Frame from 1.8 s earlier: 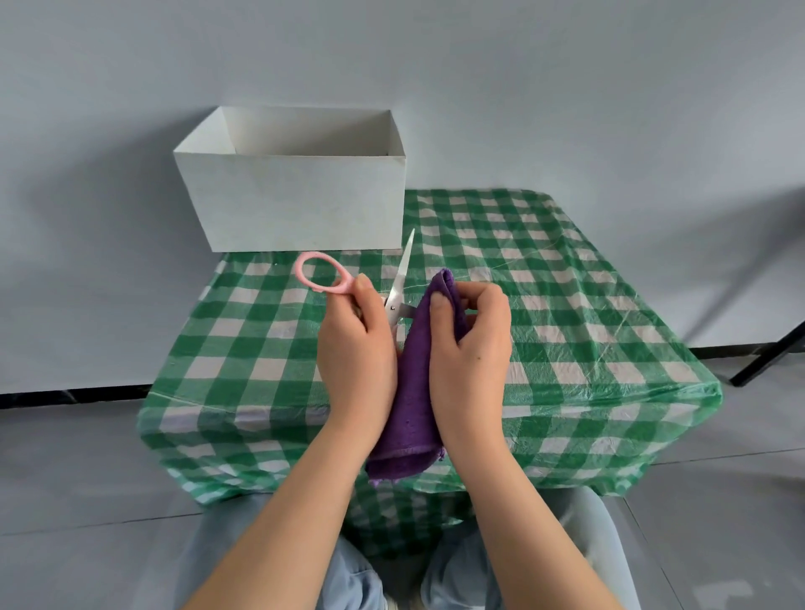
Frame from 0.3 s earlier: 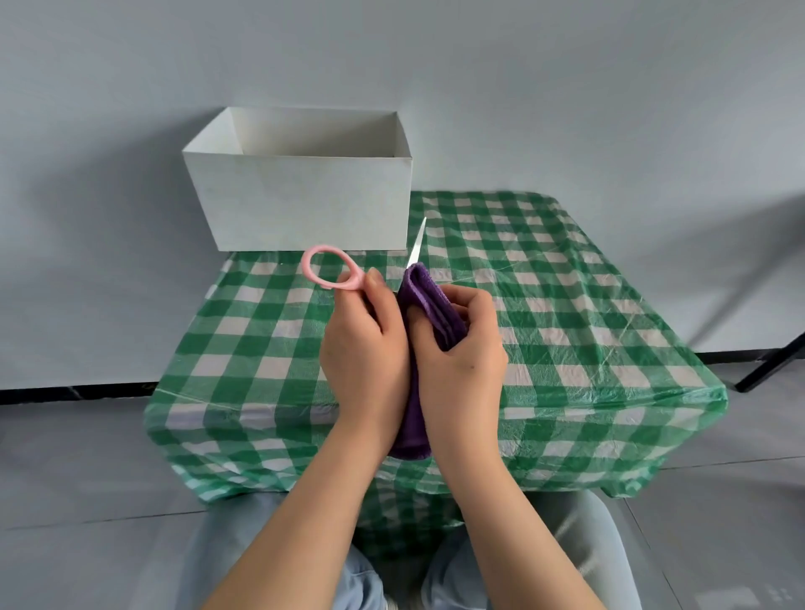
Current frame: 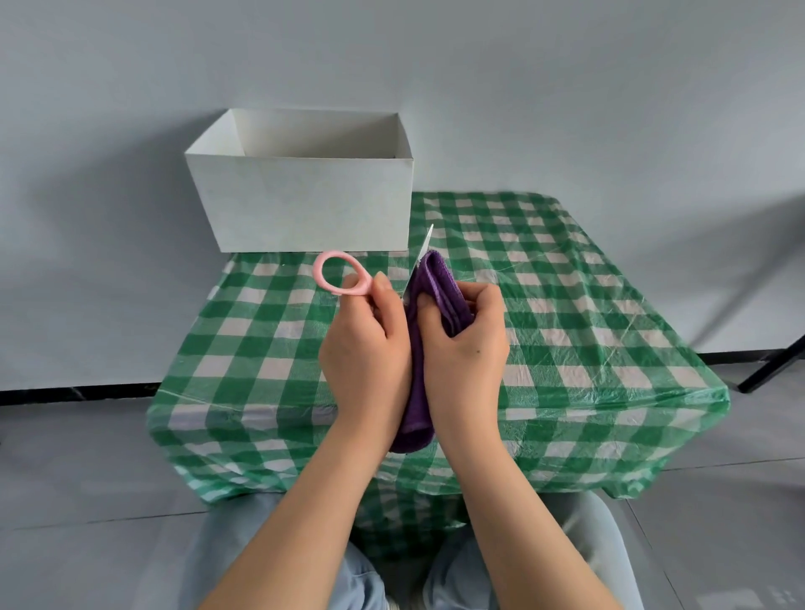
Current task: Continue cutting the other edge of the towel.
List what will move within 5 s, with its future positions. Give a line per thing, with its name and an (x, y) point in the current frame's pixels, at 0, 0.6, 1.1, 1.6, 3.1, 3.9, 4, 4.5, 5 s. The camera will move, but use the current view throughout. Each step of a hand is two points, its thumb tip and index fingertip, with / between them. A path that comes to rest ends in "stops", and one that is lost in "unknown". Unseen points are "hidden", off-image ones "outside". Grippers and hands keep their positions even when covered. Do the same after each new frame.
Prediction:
left hand: (378, 276)/(386, 311) (378, 275)/(386, 310) (371, 276)/(378, 304) (379, 275)/(382, 307) (385, 279)/(390, 314) (364, 277)/(382, 313) (376, 279)/(387, 317) (364, 280)/(384, 316) (358, 275)/(380, 310)
right hand: (423, 290)/(440, 293) (418, 294)/(434, 295) (407, 298)/(422, 295) (413, 296)/(429, 294) (425, 291)/(438, 293) (427, 286)/(440, 288) (422, 290)/(435, 290) (437, 301)/(452, 305) (438, 304)/(455, 302)

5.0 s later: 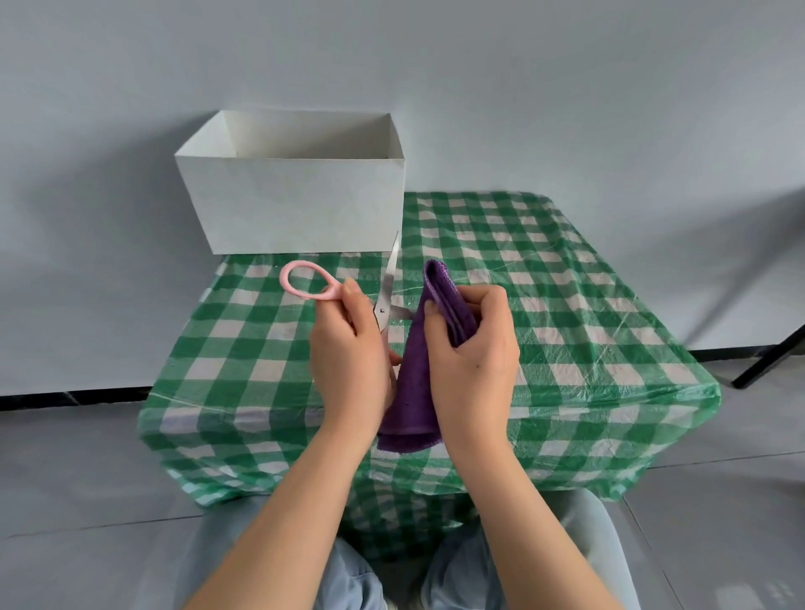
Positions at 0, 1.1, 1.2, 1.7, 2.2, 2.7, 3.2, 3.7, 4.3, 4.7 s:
pink-handled scissors: (374, 311) (376, 300) (378, 299) (395, 295) (380, 292) (386, 293) (398, 296) (400, 296) stops
purple towel: (419, 360) (409, 405) (409, 404) (412, 389) (428, 390) (448, 373) (431, 365) (427, 356) stops
left hand: (348, 275)/(371, 310) (335, 264)/(366, 289) (324, 264)/(364, 291) (346, 289)/(383, 306) (320, 279)/(352, 295) (326, 285)/(355, 308) (336, 272)/(363, 296) (362, 281)/(380, 291) (373, 289)/(385, 294) (369, 289)/(385, 295)
right hand: (429, 303)/(445, 301) (387, 346)/(423, 338) (394, 347)/(427, 335) (403, 335)/(438, 332) (438, 332)/(462, 329) (463, 297)/(483, 298) (441, 293)/(452, 290) (421, 298)/(434, 299) stops

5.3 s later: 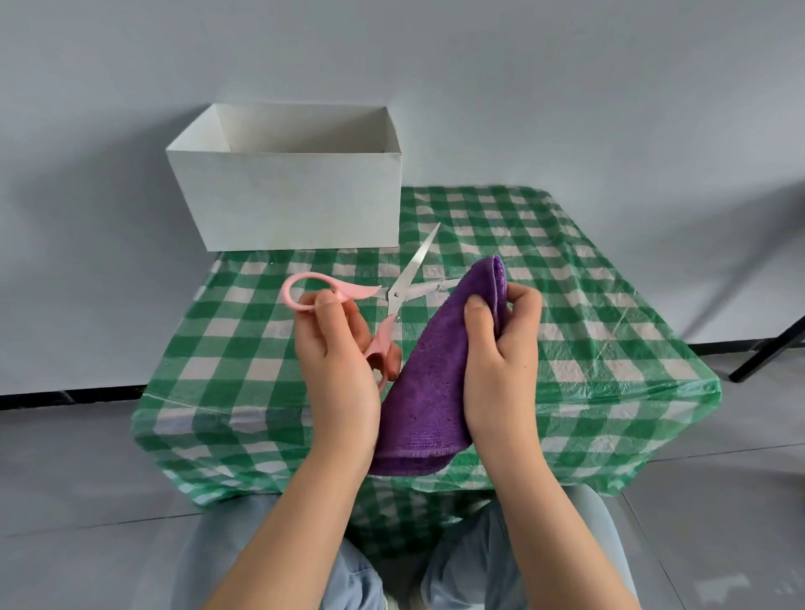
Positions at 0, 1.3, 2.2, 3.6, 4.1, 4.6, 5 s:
pink-handled scissors: (386, 299) (391, 308) (381, 309) (391, 313) (386, 313) stops
purple towel: (441, 372) (439, 362) (452, 366) (434, 353) (444, 349) (471, 340) (473, 330)
left hand: (326, 289)/(348, 309) (331, 289)/(357, 322) (323, 291)/(351, 321) (332, 295)/(365, 326) (329, 296)/(360, 327) (322, 295)/(351, 325) (325, 299)/(356, 328)
right hand: (475, 293)/(479, 299) (460, 287)/(470, 294) (476, 285)/(492, 293) (446, 295)/(455, 297) (464, 283)/(471, 287) (502, 270)/(516, 276) (501, 263)/(510, 265)

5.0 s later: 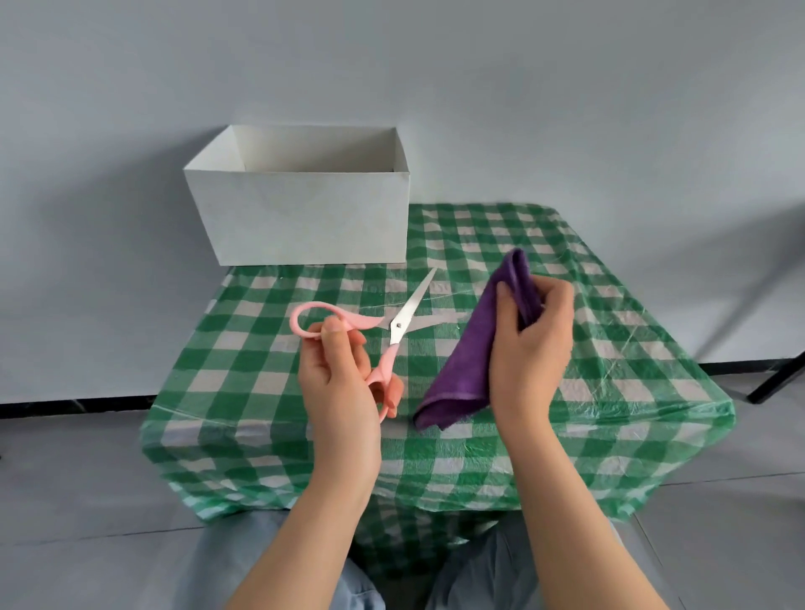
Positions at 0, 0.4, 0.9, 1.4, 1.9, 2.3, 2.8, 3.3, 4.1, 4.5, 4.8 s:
pink-handled scissors: (387, 330) (400, 341) (393, 351) (389, 353) (387, 344) (393, 354) (395, 360) (380, 356) (389, 362) (390, 361) (396, 368)
purple towel: (478, 347) (453, 354) (429, 359) (468, 353) (460, 354) (444, 359) (436, 365) (448, 363) (410, 374) (436, 377) (433, 389)
left hand: (331, 315)/(361, 345) (345, 324)/(374, 359) (340, 333)/(374, 351) (340, 330)/(364, 359) (337, 321)/(361, 348) (347, 324)/(367, 359) (352, 331)/(372, 366) (328, 329)/(357, 358) (345, 334)/(381, 366) (343, 341)/(370, 363) (352, 341)/(379, 366)
right hand: (506, 281)/(515, 283) (468, 291)/(480, 287) (421, 295)/(431, 287) (498, 282)/(507, 282) (479, 288)/(491, 287) (458, 289)/(469, 291) (449, 293)/(458, 298) (461, 290)/(474, 280) (409, 323)/(419, 315) (455, 313)/(468, 309) (439, 321)/(451, 318)

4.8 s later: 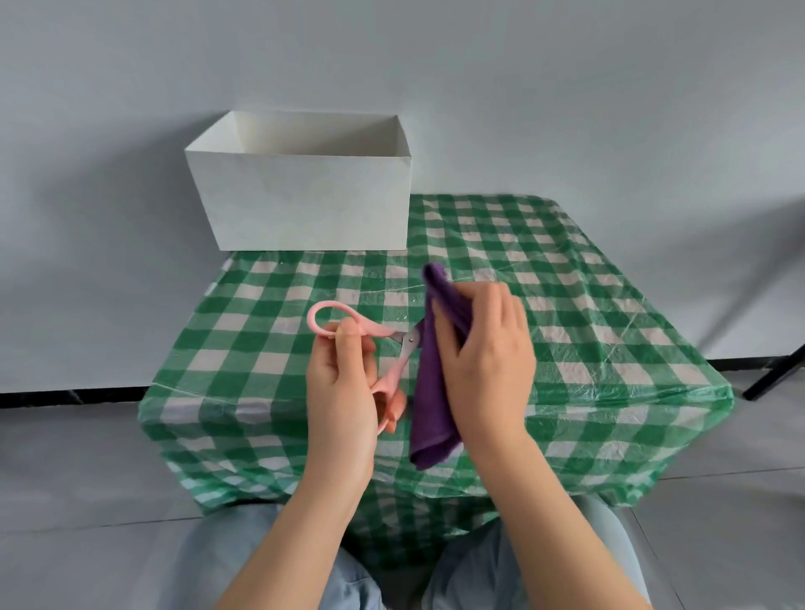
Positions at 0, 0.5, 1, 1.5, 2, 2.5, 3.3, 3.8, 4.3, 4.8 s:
pink-handled scissors: (398, 343) (394, 334) (390, 329) (390, 335) (383, 333) (379, 323) (388, 326) stops
purple towel: (434, 366) (415, 377) (413, 381) (407, 382) (401, 385) (395, 379) (406, 378) stops
left hand: (353, 316)/(380, 342) (374, 320)/(395, 323) (374, 317)/(380, 314) (382, 323)/(384, 323) (374, 324)/(378, 321) (373, 316)/(374, 309) (376, 314)/(380, 309) (376, 312)/(381, 308) (377, 312)/(384, 309) (377, 316)/(384, 314)
right hand: (440, 298)/(453, 295) (417, 305)/(433, 303) (408, 323)/(430, 313) (406, 314)/(426, 308) (403, 320)/(420, 315) (401, 317)/(420, 310) (404, 316)/(421, 310) (405, 317)/(423, 310) stops

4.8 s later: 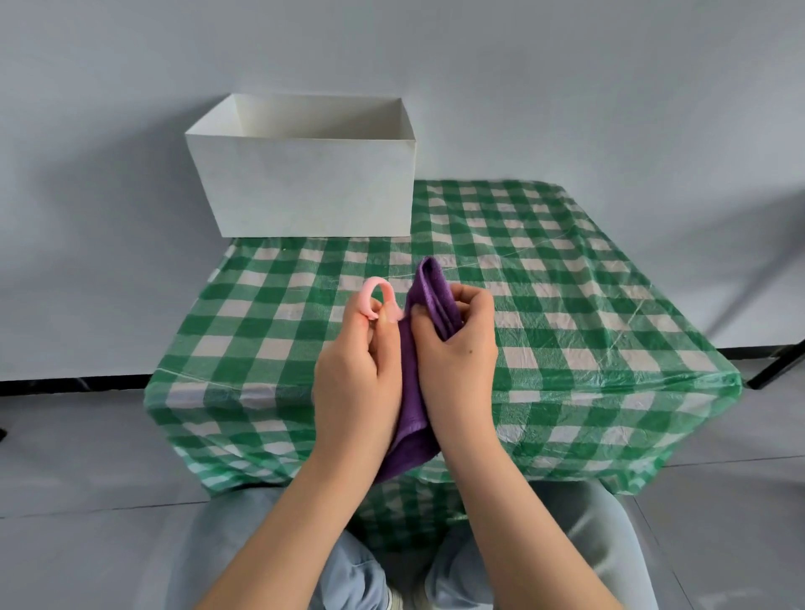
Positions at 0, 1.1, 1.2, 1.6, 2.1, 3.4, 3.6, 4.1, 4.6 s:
pink-handled scissors: (398, 314) (394, 315) (396, 315) (396, 313) (407, 332) (388, 335) (393, 331) (386, 338) (379, 333)
purple towel: (414, 365) (434, 367) (435, 366) (425, 362) (434, 357) (412, 367) (428, 364) (464, 370) (471, 362)
left hand: (382, 301)/(389, 300) (334, 290)/(361, 328) (335, 291)/(362, 327) (348, 296)/(370, 318) (392, 322)/(405, 322) (344, 305)/(374, 338) (341, 307)/(378, 327) (337, 313)/(357, 348) (326, 307)/(352, 340)
right hand: (414, 301)/(433, 295) (440, 304)/(466, 294) (441, 304)/(467, 294) (427, 306)/(455, 294) (447, 291)/(469, 281) (413, 336)/(415, 312) (442, 314)/(452, 299) (487, 304)/(505, 300) (489, 301)/(509, 293)

